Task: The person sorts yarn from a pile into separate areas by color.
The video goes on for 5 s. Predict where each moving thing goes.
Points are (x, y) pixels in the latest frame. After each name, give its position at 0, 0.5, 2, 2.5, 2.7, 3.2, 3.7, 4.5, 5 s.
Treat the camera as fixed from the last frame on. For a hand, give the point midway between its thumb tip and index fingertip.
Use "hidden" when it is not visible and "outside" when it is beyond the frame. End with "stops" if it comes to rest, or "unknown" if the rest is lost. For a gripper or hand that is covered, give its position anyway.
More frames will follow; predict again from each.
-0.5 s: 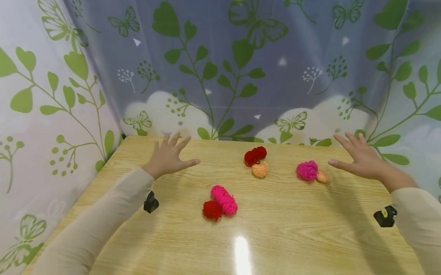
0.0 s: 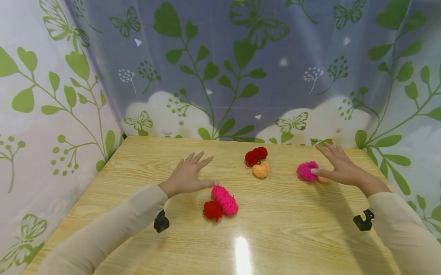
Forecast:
hot pink oblong yarn skein: (225, 200) (225, 200) (228, 204) (229, 203) (229, 202) (224, 187) (204, 165) (175, 156) (176, 160)
left hand: (216, 168) (229, 190) (231, 200) (230, 199) (230, 199) (225, 185) (206, 164) (178, 155) (178, 158)
right hand: (310, 157) (301, 164) (299, 167) stops

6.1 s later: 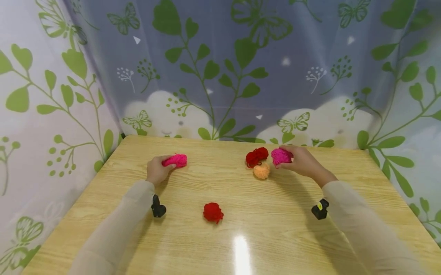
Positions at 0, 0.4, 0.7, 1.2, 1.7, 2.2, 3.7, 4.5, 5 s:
magenta yarn ball: (281, 157) (254, 154) (230, 157) (210, 157) (200, 161) (196, 167) stops
right hand: (276, 156) (248, 153) (227, 155) (208, 156) (199, 159) (198, 162) (196, 161) (223, 148) (248, 143)

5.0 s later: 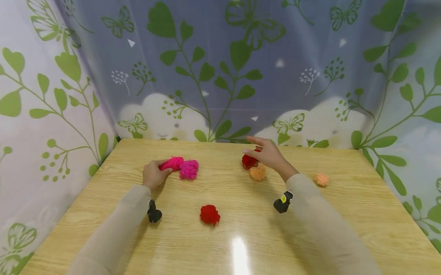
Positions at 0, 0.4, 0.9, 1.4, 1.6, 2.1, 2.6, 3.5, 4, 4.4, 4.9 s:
right hand: (244, 144) (268, 146) (296, 155) (312, 168) (313, 171) stops

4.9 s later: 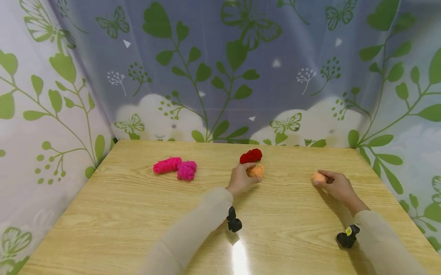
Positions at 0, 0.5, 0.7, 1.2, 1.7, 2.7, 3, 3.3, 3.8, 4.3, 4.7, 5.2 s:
larger orange yarn ball: (256, 172) (256, 172) (256, 172) (268, 174) (288, 174) (306, 174) (308, 174) (309, 176) stops
left hand: (257, 169) (257, 170) (257, 170) (269, 172) (288, 172) (304, 172) (305, 172) (303, 174) (304, 172) (295, 167) (279, 166) (248, 163)

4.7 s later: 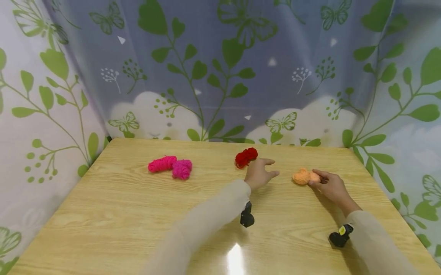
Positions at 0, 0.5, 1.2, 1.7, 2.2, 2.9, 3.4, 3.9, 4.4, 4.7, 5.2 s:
left hand: (274, 165) (243, 161) (212, 190) (208, 205) stops
right hand: (305, 173) (306, 173) (305, 173) (306, 173) (305, 173) (306, 172) (295, 158) (268, 150) (248, 152) (245, 152) (245, 155)

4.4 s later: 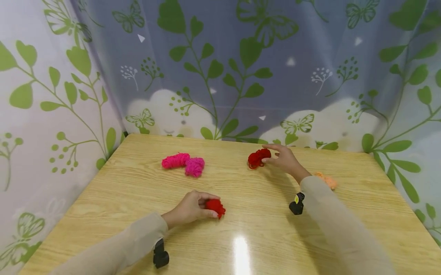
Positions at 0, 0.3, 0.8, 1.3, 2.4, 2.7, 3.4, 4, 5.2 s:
dark red oblong yarn skein: (259, 157) (259, 157) (259, 158) (259, 159) (254, 162) (247, 170) (237, 186) (232, 192) (226, 195)
right hand: (261, 153) (258, 153) (257, 155) (259, 156) (255, 163) (249, 169) (240, 185) (235, 191) (230, 196)

